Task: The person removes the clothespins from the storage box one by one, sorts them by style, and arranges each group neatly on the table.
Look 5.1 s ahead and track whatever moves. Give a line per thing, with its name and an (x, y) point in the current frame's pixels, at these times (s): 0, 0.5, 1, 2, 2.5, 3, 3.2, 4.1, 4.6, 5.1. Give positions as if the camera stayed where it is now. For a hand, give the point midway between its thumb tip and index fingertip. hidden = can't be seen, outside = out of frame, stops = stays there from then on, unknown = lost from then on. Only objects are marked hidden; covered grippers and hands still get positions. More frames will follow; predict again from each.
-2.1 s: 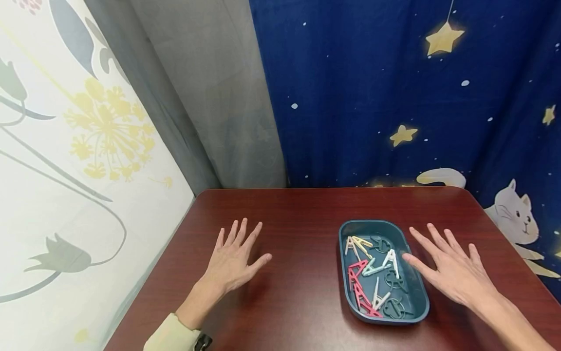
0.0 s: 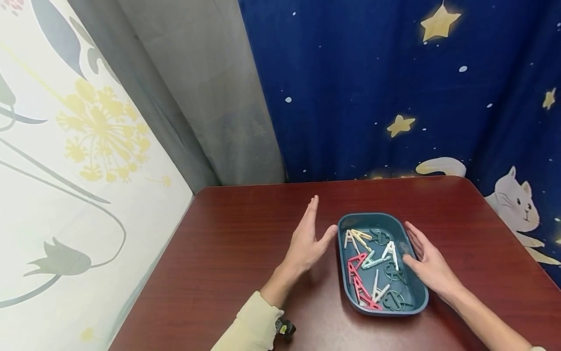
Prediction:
left hand: (322, 211) (346, 216) (355, 217) (376, 232) (382, 240) (384, 246) (385, 247) (387, 247) (385, 245) (388, 241)

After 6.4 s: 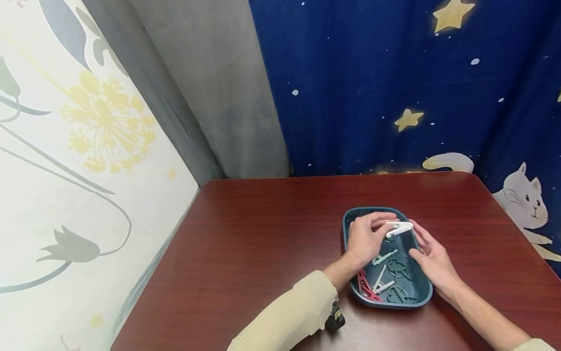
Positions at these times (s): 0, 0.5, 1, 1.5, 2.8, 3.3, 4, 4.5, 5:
white clothespin: (400, 228) (367, 202) (333, 197) (321, 208) (311, 216) stops
left hand: (391, 220) (357, 196) (324, 189) (311, 201) (299, 206) (306, 180) (344, 176) (378, 200) (393, 230)

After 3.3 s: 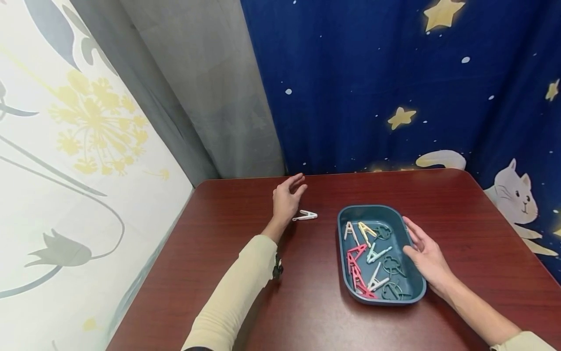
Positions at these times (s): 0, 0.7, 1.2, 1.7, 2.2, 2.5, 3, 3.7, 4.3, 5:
mint green clothespin: (375, 254) (375, 254) (375, 254) (375, 254) (375, 254) (375, 254) hidden hidden (387, 244) (381, 238)
left hand: (301, 179) (338, 175) (372, 198) (387, 227) (388, 241) (388, 245) (389, 251) (387, 251) (390, 243) (385, 226)

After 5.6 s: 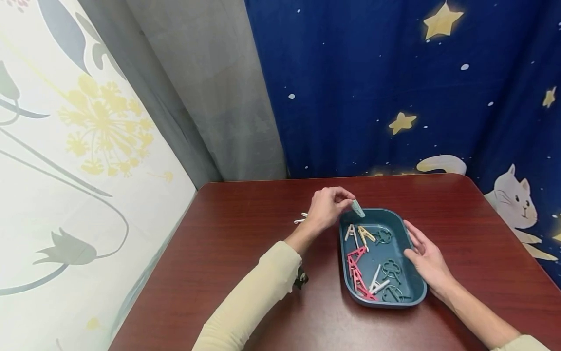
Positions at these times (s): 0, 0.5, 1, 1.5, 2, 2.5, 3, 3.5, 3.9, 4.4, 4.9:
mint green clothespin: (358, 209) (337, 211) (318, 214) (311, 227) (308, 231) stops
left hand: (349, 200) (323, 210) (306, 217) (299, 231) (295, 235) (295, 232) (299, 193) (340, 185) (371, 206) (387, 231) (386, 252)

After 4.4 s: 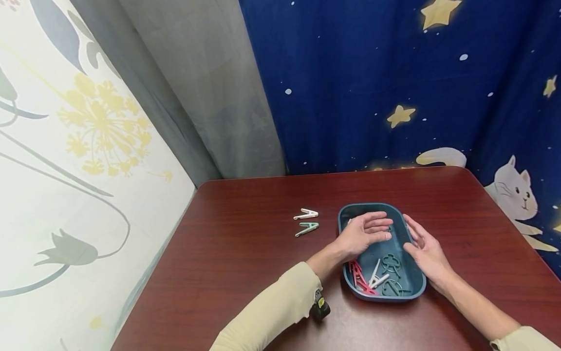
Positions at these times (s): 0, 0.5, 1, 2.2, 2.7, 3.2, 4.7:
pale gray clothespin: (376, 277) (376, 277) (376, 277) (395, 274) (401, 272) (395, 268) (325, 209)
left hand: (386, 226) (385, 247) (374, 258) (388, 261) (390, 260) (383, 261) (313, 211)

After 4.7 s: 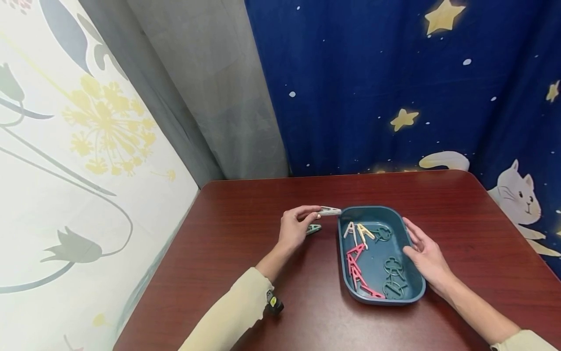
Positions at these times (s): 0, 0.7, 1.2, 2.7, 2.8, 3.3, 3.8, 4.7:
pale gray clothespin: (329, 211) (315, 239) (312, 242) stops
left hand: (316, 212) (302, 239) (299, 247) (297, 229) (295, 220) (310, 183) (348, 196) (354, 223)

